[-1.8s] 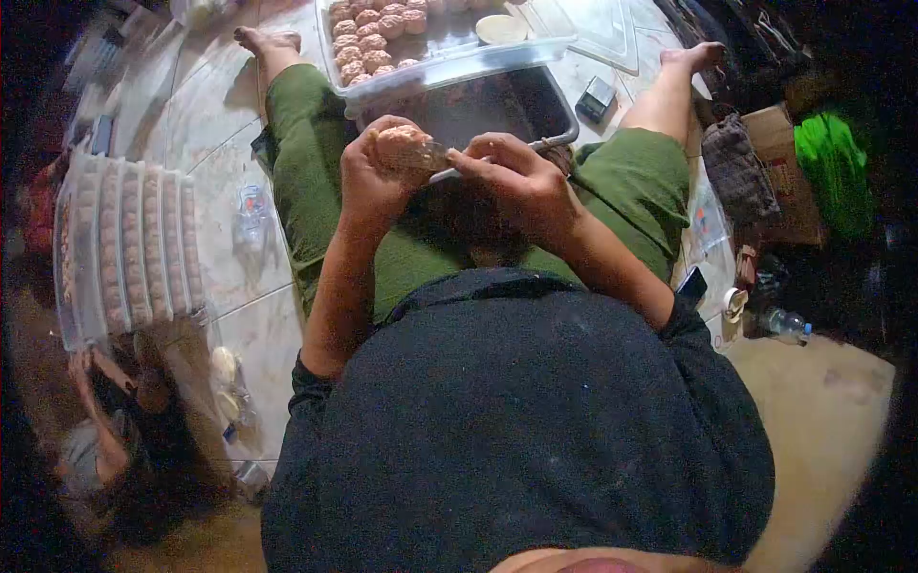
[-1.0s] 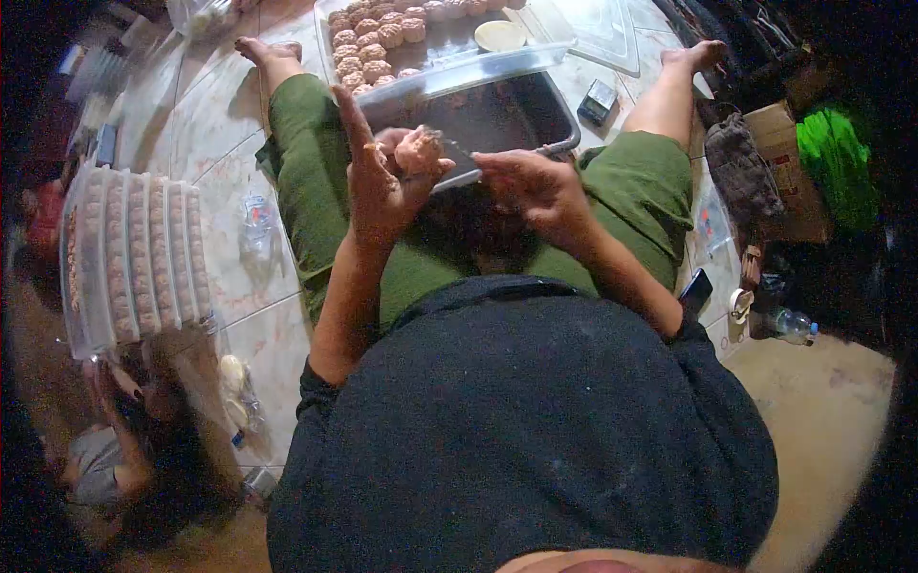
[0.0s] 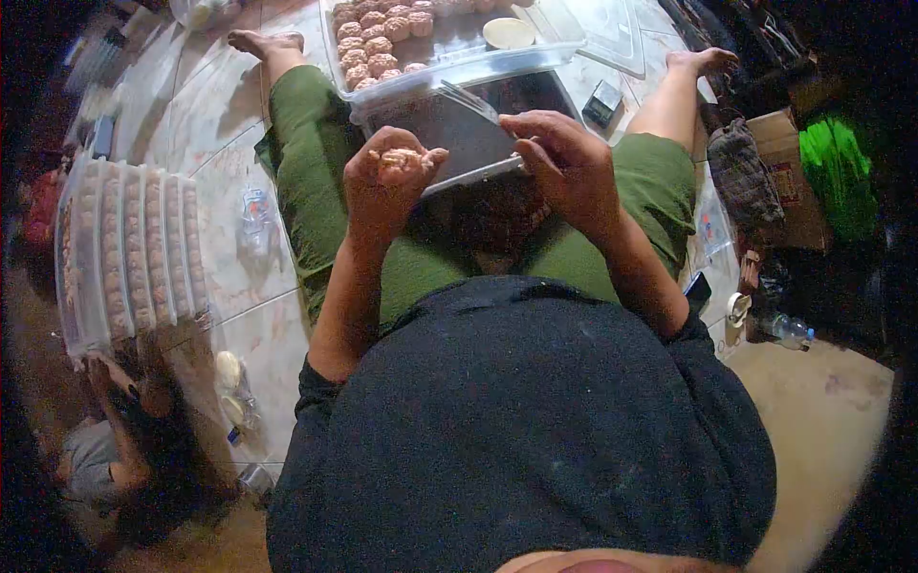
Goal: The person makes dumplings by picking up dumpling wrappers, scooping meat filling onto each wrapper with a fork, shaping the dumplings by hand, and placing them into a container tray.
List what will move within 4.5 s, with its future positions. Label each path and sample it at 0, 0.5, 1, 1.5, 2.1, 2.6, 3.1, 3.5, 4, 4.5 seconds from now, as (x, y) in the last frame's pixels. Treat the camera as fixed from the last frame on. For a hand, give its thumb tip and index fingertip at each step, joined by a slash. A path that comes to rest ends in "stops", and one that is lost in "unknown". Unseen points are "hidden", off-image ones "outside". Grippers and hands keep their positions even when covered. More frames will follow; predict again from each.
metal fork: (491, 115) (459, 175) (462, 162) (468, 148) (474, 135) stops
open-topped meat dumpling: (402, 163) (417, 166) (417, 166) (411, 144) (460, 24) (465, 16) (462, 15) (445, 18) stops
left hand: (446, 173)/(412, 134) (440, 163)/(400, 103) (454, 175)/(430, 152) (454, 175)/(409, 101) (380, 147)/(378, 126) (372, 141)/(376, 109) (366, 133)/(375, 105) (372, 137)/(374, 119) (365, 129)/(373, 105) (361, 136)/(367, 115)
right hand: (520, 145)/(509, 125) (491, 190)/(479, 171) (497, 171)/(481, 155) (496, 127)/(477, 89) (459, 36)/outside (444, 26)/outside (454, 19)/outside (488, 14)/outside (527, 19)/(528, 23) (520, 12)/(520, 9)

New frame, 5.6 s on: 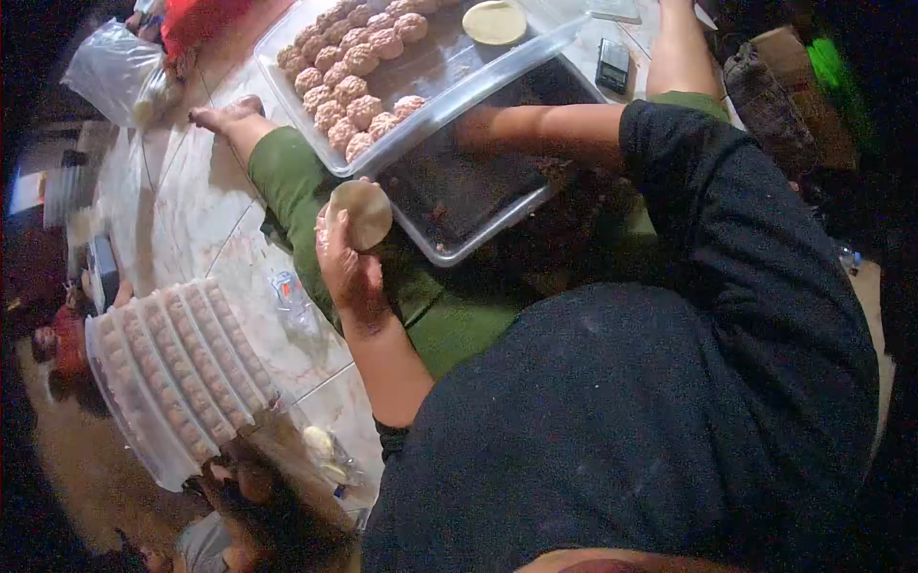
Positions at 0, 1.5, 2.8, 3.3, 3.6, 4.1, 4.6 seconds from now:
metal fork: hidden (448, 172) hidden (485, 146) (508, 147) (494, 212) (490, 192)
dumpling wrapper with meat filling: (359, 215) (361, 221) (378, 216) (370, 228) (408, 217) (439, 230) (417, 228)
left hand: (349, 223)/(339, 197) (334, 233)/(337, 206) (309, 240)/(351, 186) (310, 252)/(344, 206) (339, 235)/(384, 187) (353, 259)/(421, 188) (314, 283)/(398, 200)
right hand: (457, 136)/(454, 134) (468, 180)/(457, 179) (494, 97)/(484, 92) (508, 155)/(497, 157) (544, 169)/(512, 166) (544, 234)/(507, 225) (556, 211)/(522, 209)

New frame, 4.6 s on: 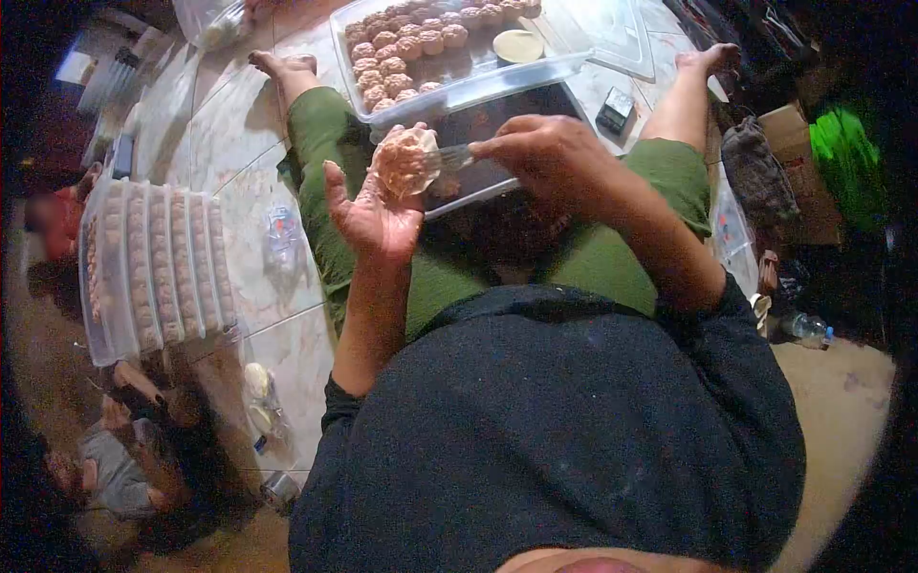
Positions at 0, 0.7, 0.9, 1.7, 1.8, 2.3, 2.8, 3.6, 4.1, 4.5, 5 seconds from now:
metal fork: (470, 150) (483, 140) (483, 165) (527, 126) (510, 162) (516, 79) (506, 106) (466, 151) (470, 145) (474, 140) (454, 161)
dumpling wrapper with meat filling: (407, 159) (432, 162) (442, 159) (452, 194) (477, 225) (486, 118) (480, 157) (419, 166) (410, 152) (428, 122) (414, 162)
left hand: (319, 168)/(401, 127) (374, 168)/(417, 133) (352, 165)/(437, 126) (331, 181)/(445, 137) (359, 187)/(477, 163) (413, 170)/(448, 171) (500, 157)/(497, 137) (474, 151)/(437, 104) (469, 147)/(401, 114) (477, 137)/(370, 94) (480, 153)/(373, 93)
right hand: (510, 156)/(485, 147) (518, 145)/(496, 136) (508, 176)/(484, 170) (546, 141)/(529, 121) (514, 180)/(501, 175) (514, 108)/(490, 102) (506, 140)/(488, 122) (474, 171)/(462, 164) (464, 187)/(449, 170) (472, 169)/(453, 153) (469, 176)/(457, 167)

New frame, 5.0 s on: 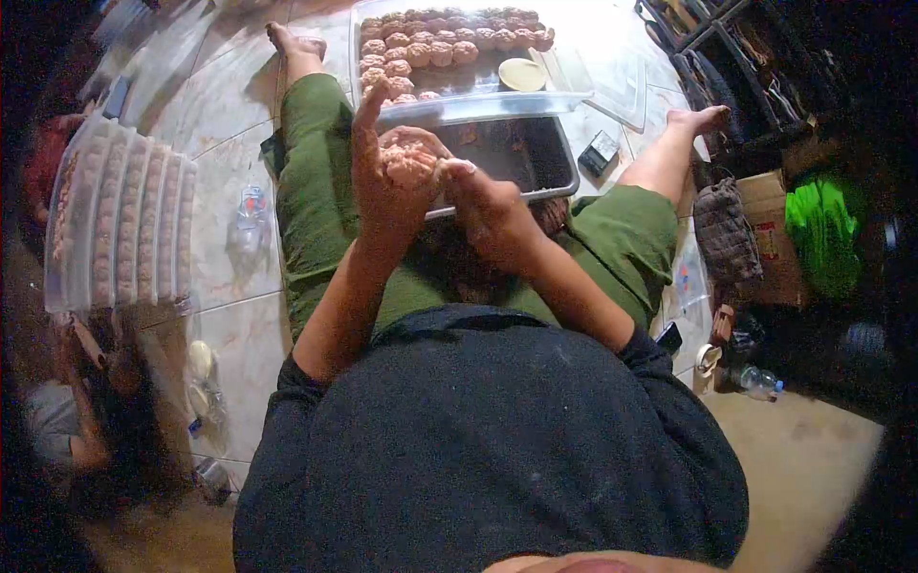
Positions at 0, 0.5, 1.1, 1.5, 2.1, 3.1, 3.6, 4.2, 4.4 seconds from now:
metal fork: (445, 170) (444, 185) (492, 135) (463, 163) (469, 177) (493, 152) (449, 171) (481, 154) (460, 167)
dumpling wrapper with meat filling: (407, 163) (380, 147) (384, 148) (405, 158) (429, 162) (406, 160) (410, 173) (408, 160) (412, 176)
left hand: (473, 167)/(385, 87) (460, 154)/(339, 87) (426, 159)/(425, 139) (438, 165)/(424, 158) (452, 164)/(399, 102) (453, 194)/(392, 115) (447, 187)/(431, 172) (447, 178)/(384, 103) (442, 180)/(424, 137)
right hand: (456, 187)/(446, 177) (436, 208)/(436, 189) (500, 155)/(494, 134) (497, 171)/(480, 154) (495, 193)/(481, 174) (513, 174)/(500, 153) (479, 189)/(458, 173) (499, 172)/(483, 157) (486, 183)/(469, 168)

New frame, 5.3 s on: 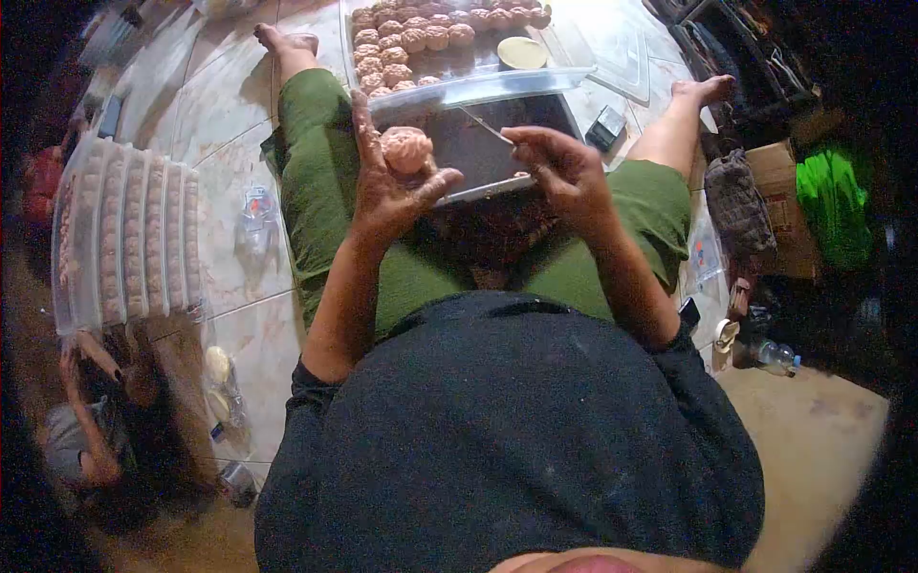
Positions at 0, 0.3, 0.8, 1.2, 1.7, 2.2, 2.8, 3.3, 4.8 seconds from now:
metal fork: (502, 138) (447, 185) (455, 158) (484, 156) stops
dumpling wrapper with meat filling: (406, 149) (414, 169) (404, 167) (406, 155) (444, 109) (421, 54) stops
red and white striped cloth: (499, 232) (499, 232) (499, 232) (499, 232) (499, 232) (499, 232) (499, 232) (533, 224) (479, 244)
left hand: (438, 159)/(410, 109) (440, 162)/(411, 122) (437, 163)/(424, 150) (447, 181)/(399, 116) (424, 171)/(416, 145) (437, 188)/(443, 174) (433, 176)/(437, 164) (505, 223)/(510, 209) (500, 272)/(499, 251)
right hand: (518, 155)/(501, 137) (476, 205)/(459, 179) (495, 176)/(465, 147) (497, 147)/(484, 109) (450, 121)/(449, 61) (421, 57)/(418, 18) (429, 54)/(433, 31) (539, 216)/(538, 214) (480, 213)/(469, 223)

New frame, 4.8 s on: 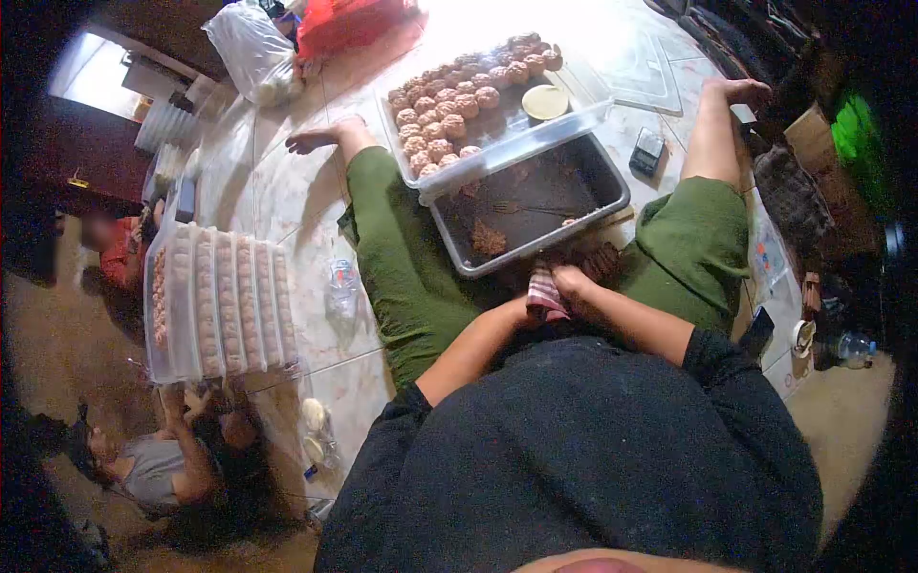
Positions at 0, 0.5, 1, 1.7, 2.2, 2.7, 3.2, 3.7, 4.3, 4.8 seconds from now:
round dumpling wrapper: (545, 100) (545, 100) (545, 100) (545, 100) (545, 100) (545, 100) (545, 100) (545, 102) (465, 140) (392, 194)
red and white striped cloth: (546, 291) (564, 283) (544, 308) (562, 290) (563, 281) (560, 282) (572, 283) stops
left hand: (564, 316)/(563, 296) (558, 305)/(552, 284) (535, 265)/(544, 261) (537, 258)/(544, 258) (524, 255)/(533, 259) (546, 277)/(546, 271) (518, 224)/(514, 218) (492, 216)/(495, 200) (417, 201)/(457, 175) (378, 196)/(378, 175)
right hand: (544, 261)/(537, 272) (551, 253)/(544, 259) (529, 286)/(537, 293) (554, 271)/(547, 255) (564, 260)/(560, 235) (555, 277)/(557, 253) (586, 190)/(584, 186) (549, 89)/(548, 89) (479, 123)/(482, 118) (540, 197)/(536, 195)

